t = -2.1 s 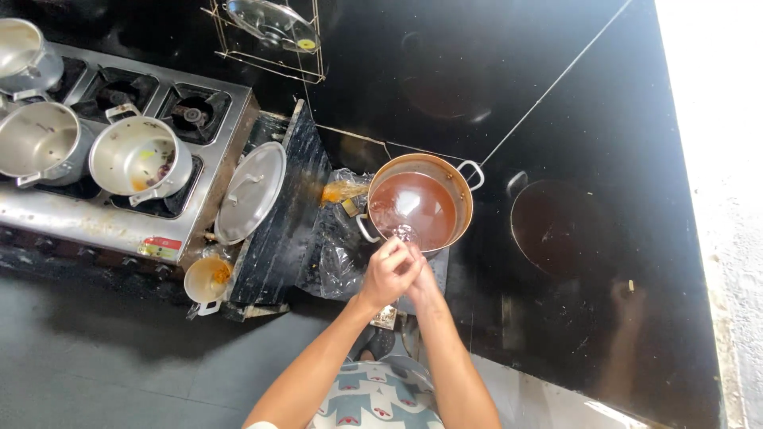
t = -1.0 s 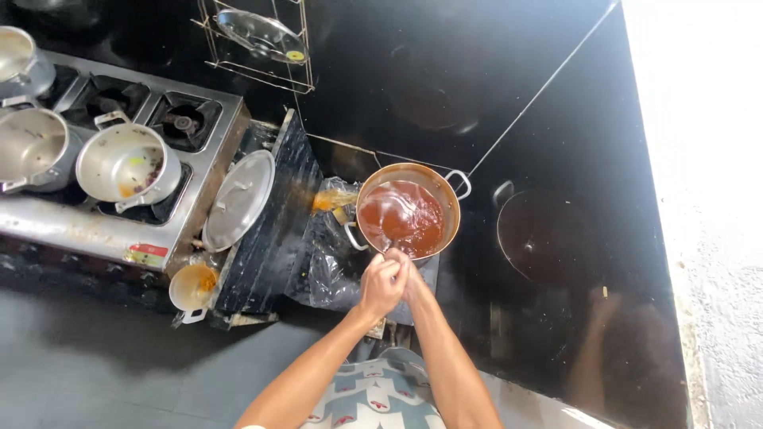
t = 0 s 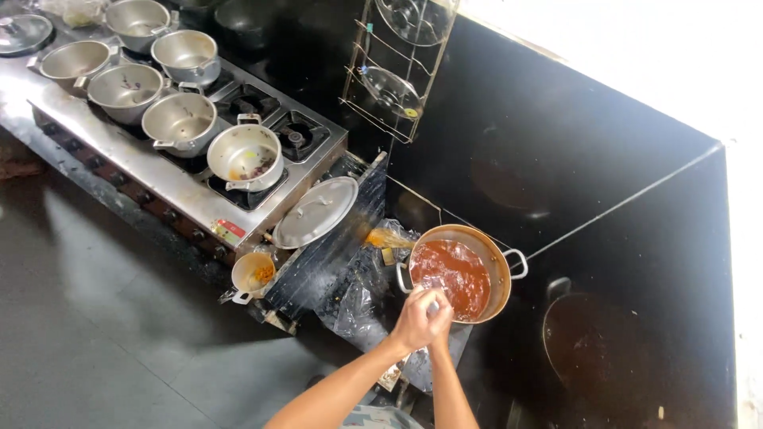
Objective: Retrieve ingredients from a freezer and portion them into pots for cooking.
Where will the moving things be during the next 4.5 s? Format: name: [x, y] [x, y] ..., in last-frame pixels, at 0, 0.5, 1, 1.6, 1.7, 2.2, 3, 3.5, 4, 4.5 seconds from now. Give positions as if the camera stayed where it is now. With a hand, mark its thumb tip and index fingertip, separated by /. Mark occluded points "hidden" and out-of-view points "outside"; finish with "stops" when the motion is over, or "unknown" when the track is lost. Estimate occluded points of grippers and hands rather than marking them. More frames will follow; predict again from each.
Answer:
long metal ladle: [434, 290] [447, 299] [480, 307] [464, 312] [461, 309] [472, 304] [471, 301] [460, 307] [466, 311] [483, 305]
left hand: [448, 309]/[443, 309] [470, 347]/[465, 331] [478, 350]/[481, 322] [476, 362]/[486, 329] [477, 364]/[488, 334] [464, 343]/[473, 318] [473, 357]/[482, 331] [467, 347]/[471, 314] [479, 361]/[484, 326] [485, 358]/[493, 325]
right hand: [428, 300]/[428, 290] [443, 309]/[440, 305] [462, 301]/[476, 293] [461, 303]/[465, 300] [461, 304]/[466, 300] [457, 298]/[461, 291] [465, 302]/[471, 296] [454, 301]/[456, 293] [461, 304]/[464, 298] [472, 302]/[478, 293]

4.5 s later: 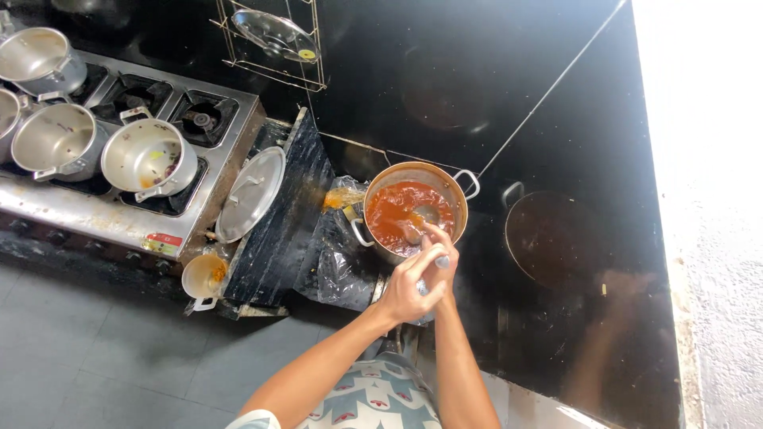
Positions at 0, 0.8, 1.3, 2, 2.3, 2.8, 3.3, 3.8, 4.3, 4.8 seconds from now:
long metal ladle: [433, 236] [421, 246] [430, 235] [427, 244] [435, 234] [426, 236] [406, 252] [383, 261] [387, 252] [387, 252]
left hand: [444, 286]/[443, 253] [449, 294]/[446, 254] [431, 279]/[432, 243] [440, 284]/[451, 252] [439, 284]/[446, 253] [427, 273]/[426, 238] [398, 283]/[401, 275] [343, 307]/[348, 296] [226, 306]/[211, 307] [226, 293]/[233, 309]
right hand: [425, 235]/[428, 226] [424, 238]/[427, 225] [419, 234]/[418, 224] [429, 234]/[431, 226] [428, 235]/[427, 229] [410, 229]/[411, 223] [387, 260]/[393, 251] [379, 300]/[353, 271] [248, 326]/[242, 313] [216, 338]/[216, 330]

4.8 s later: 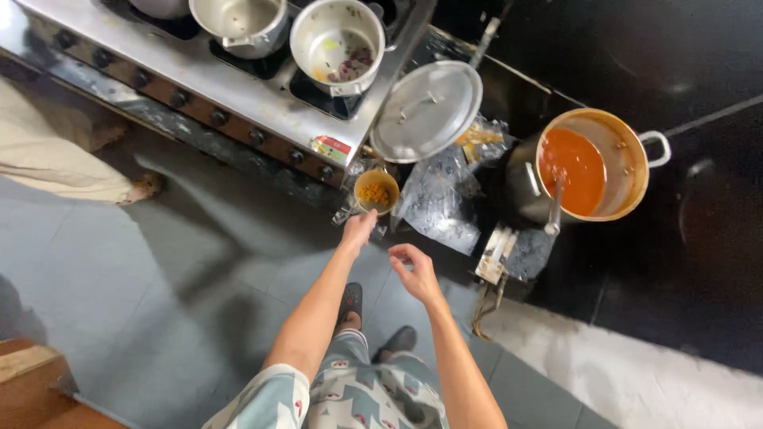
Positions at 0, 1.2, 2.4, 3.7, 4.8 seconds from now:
translucent plastic jug: [376, 192] [384, 27] [372, 37] [554, 100] [611, 147]
left hand: [375, 211]/[374, 228] [343, 72]/[354, 85] [363, 104]/[359, 97] [551, 142]/[544, 68] [583, 184]/[573, 180]
right hand: [392, 256]/[391, 248] [408, 69]/[391, 74] [385, 79]/[382, 85] [537, 146]/[529, 143] [586, 162]/[588, 167]

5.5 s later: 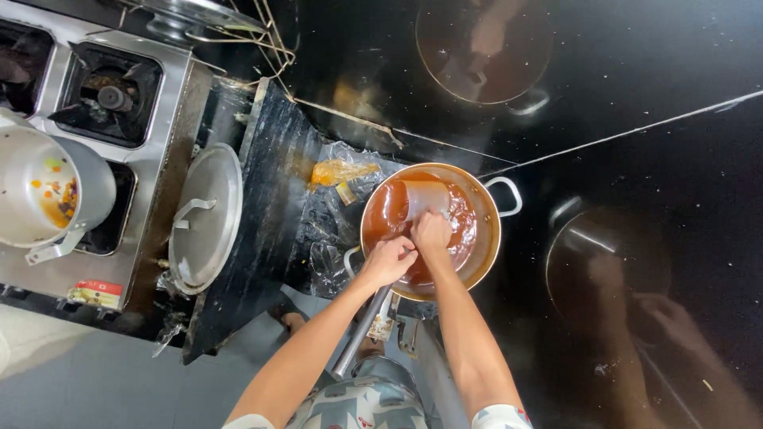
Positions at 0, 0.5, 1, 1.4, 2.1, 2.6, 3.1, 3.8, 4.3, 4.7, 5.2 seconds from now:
translucent plastic jug: [417, 203] [415, 201] [427, 225] [425, 232] [373, 253] [205, 234] [100, 198] outside outside outside outside
left hand: [415, 253]/[410, 248] [396, 247]/[396, 246] [392, 257]/[393, 254] [385, 266]/[385, 263] [323, 299]/[325, 295] [215, 285]/[222, 282] [125, 282]/[150, 291] outside outside outside outside
right hand: [416, 216]/[420, 220] [428, 217]/[430, 217] [443, 235]/[446, 239] [444, 242]/[447, 246] [401, 287]/[384, 297] [236, 274]/[227, 288] [133, 230]/[133, 244] outside outside outside outside

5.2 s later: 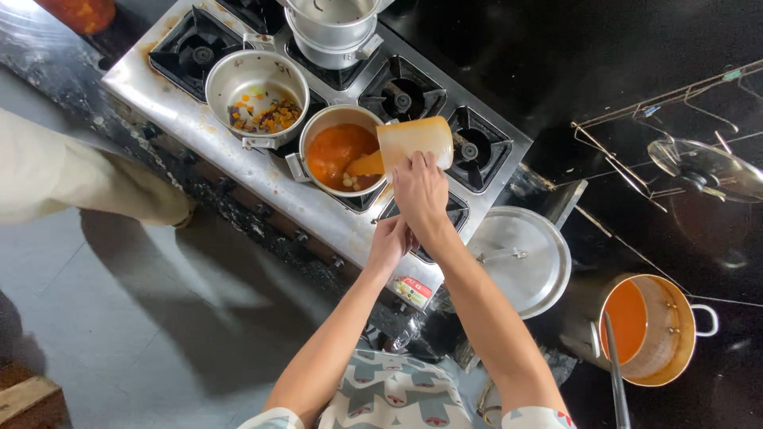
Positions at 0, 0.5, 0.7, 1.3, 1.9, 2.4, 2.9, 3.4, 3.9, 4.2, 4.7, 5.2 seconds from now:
translucent plastic jug: [415, 145] [396, 129] [393, 137] [470, 233] [437, 312] [440, 324] stops
left hand: [408, 211]/[416, 234] [408, 212]/[414, 234] [403, 216]/[413, 233] [439, 278]/[443, 289] [438, 349]/[431, 344] [439, 358]/[427, 345] [342, 308]/[340, 309] [335, 261]/[329, 262] [341, 262]/[333, 261] [339, 263]/[331, 263] [343, 254]/[336, 257] [340, 251]/[342, 260]
right hand: [394, 172]/[405, 170] [391, 174]/[396, 174] [385, 178]/[394, 180] [473, 270]/[460, 269] [435, 349]/[432, 341] [425, 357]/[439, 341] [345, 307]/[348, 305] [347, 271]/[350, 270] [345, 275]/[355, 256] [343, 273]/[351, 267] [342, 280]/[359, 259] [347, 282]/[362, 256]

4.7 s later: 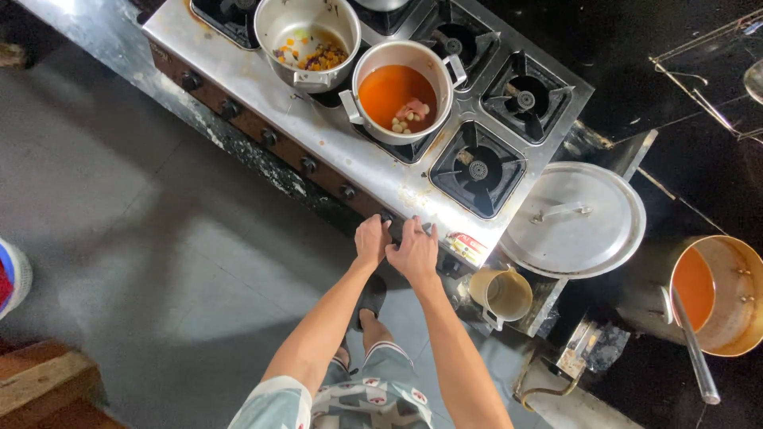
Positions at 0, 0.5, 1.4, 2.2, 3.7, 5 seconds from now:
left hand: [389, 220]/[382, 223] [385, 217]/[388, 227] [366, 245]/[361, 247] [367, 234]/[372, 230] [332, 331]/[307, 321] [327, 300]/[311, 292]
right hand: [394, 242]/[412, 220] [398, 246]/[414, 217] [370, 268]/[375, 263] [369, 274]/[378, 252] [344, 332]/[355, 326] [346, 313]/[361, 295]

